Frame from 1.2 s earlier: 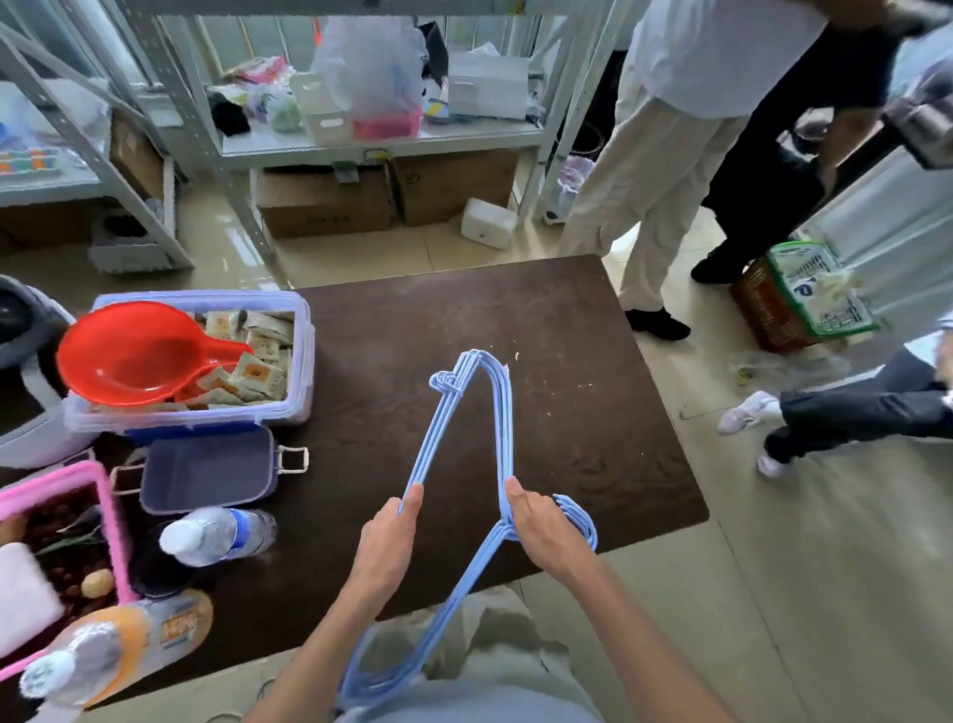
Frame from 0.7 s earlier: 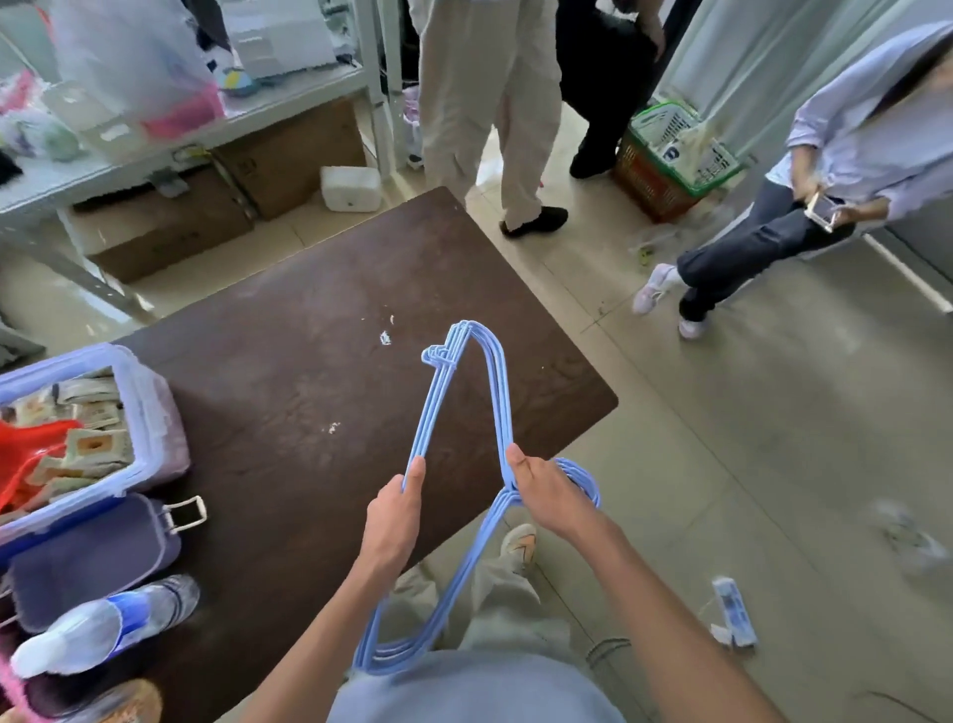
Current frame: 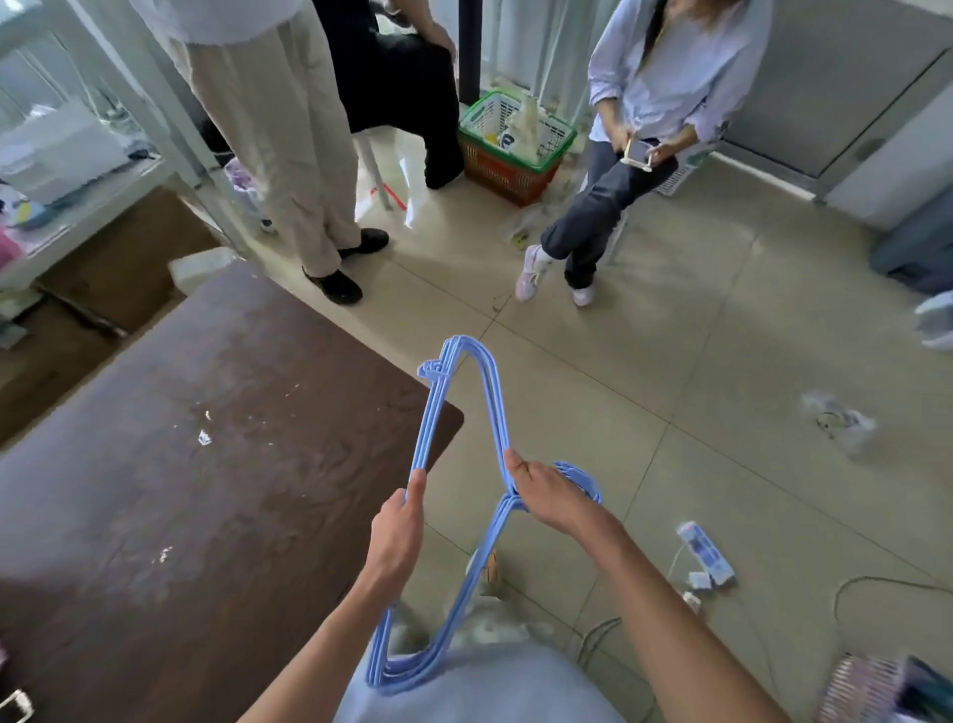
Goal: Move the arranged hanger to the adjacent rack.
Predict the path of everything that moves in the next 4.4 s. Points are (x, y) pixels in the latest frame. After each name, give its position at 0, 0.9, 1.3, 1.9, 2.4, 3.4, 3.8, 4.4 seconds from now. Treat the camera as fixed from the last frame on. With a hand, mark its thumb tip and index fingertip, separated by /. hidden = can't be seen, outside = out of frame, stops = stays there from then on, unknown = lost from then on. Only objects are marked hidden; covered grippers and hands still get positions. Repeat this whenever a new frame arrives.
bunch of light blue hangers: (459, 496) (493, 345) (468, 273) (413, 176) (342, 172) (200, 132) (156, 101) (42, 121)
left hand: (418, 464)/(414, 514) (457, 313)/(456, 360) (433, 237)/(438, 288) (370, 151)/(395, 208) (292, 174)/(331, 211) (148, 133)/(200, 166) (106, 103)/(157, 128) outside/(53, 150)
right hand: (518, 455)/(519, 471) (549, 324)/(549, 321) (515, 249)/(518, 242) (421, 137)/(439, 139) (327, 115)/(374, 141) (179, 80)/(226, 99) (130, 57)/(180, 74) (26, 81)/(54, 91)

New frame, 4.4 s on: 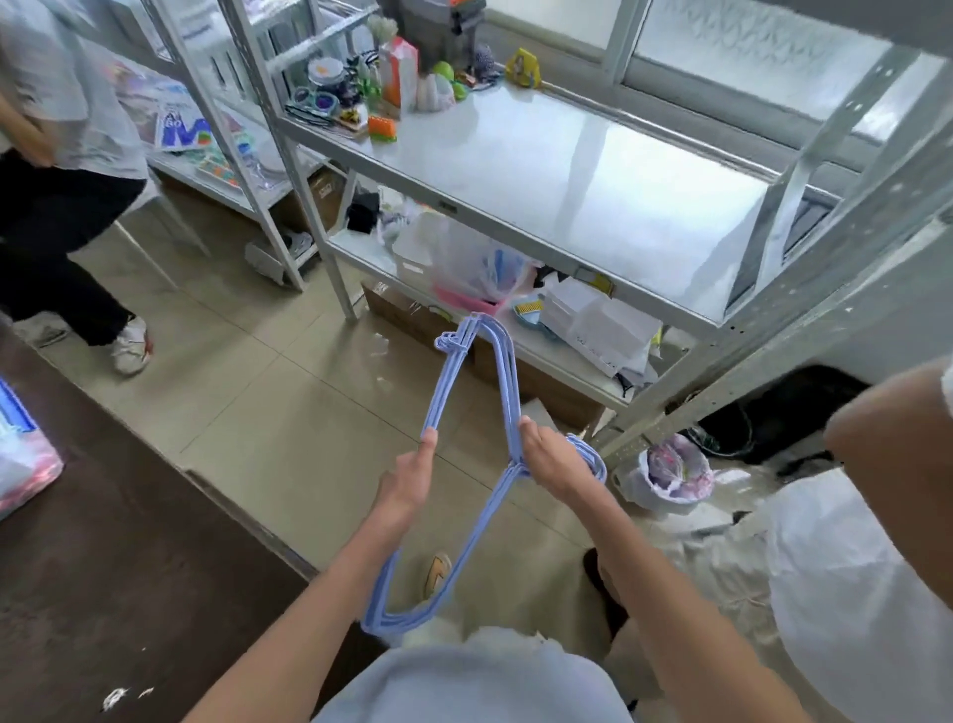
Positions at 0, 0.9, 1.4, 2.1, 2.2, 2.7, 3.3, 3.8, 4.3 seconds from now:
bunch of light blue hangers: (468, 462) (443, 353) (398, 301) (392, 224) (397, 211) (464, 158) (487, 155) (499, 150) (501, 153)
left hand: (429, 427)/(434, 480) (402, 326)/(406, 386) (361, 274)/(356, 313) (366, 188)/(350, 221) (373, 179)/(360, 210) (453, 146)/(442, 164) (461, 159)/(468, 152) (467, 144)/(470, 143) (471, 148)/(473, 141)
right hand: (522, 428)/(527, 449) (480, 315)/(490, 334) (439, 262)/(444, 303) (442, 198)/(445, 233) (445, 188)/(452, 217) (508, 152)/(503, 156) (530, 127)/(527, 155) (546, 118)/(538, 151) (531, 128)/(535, 152)

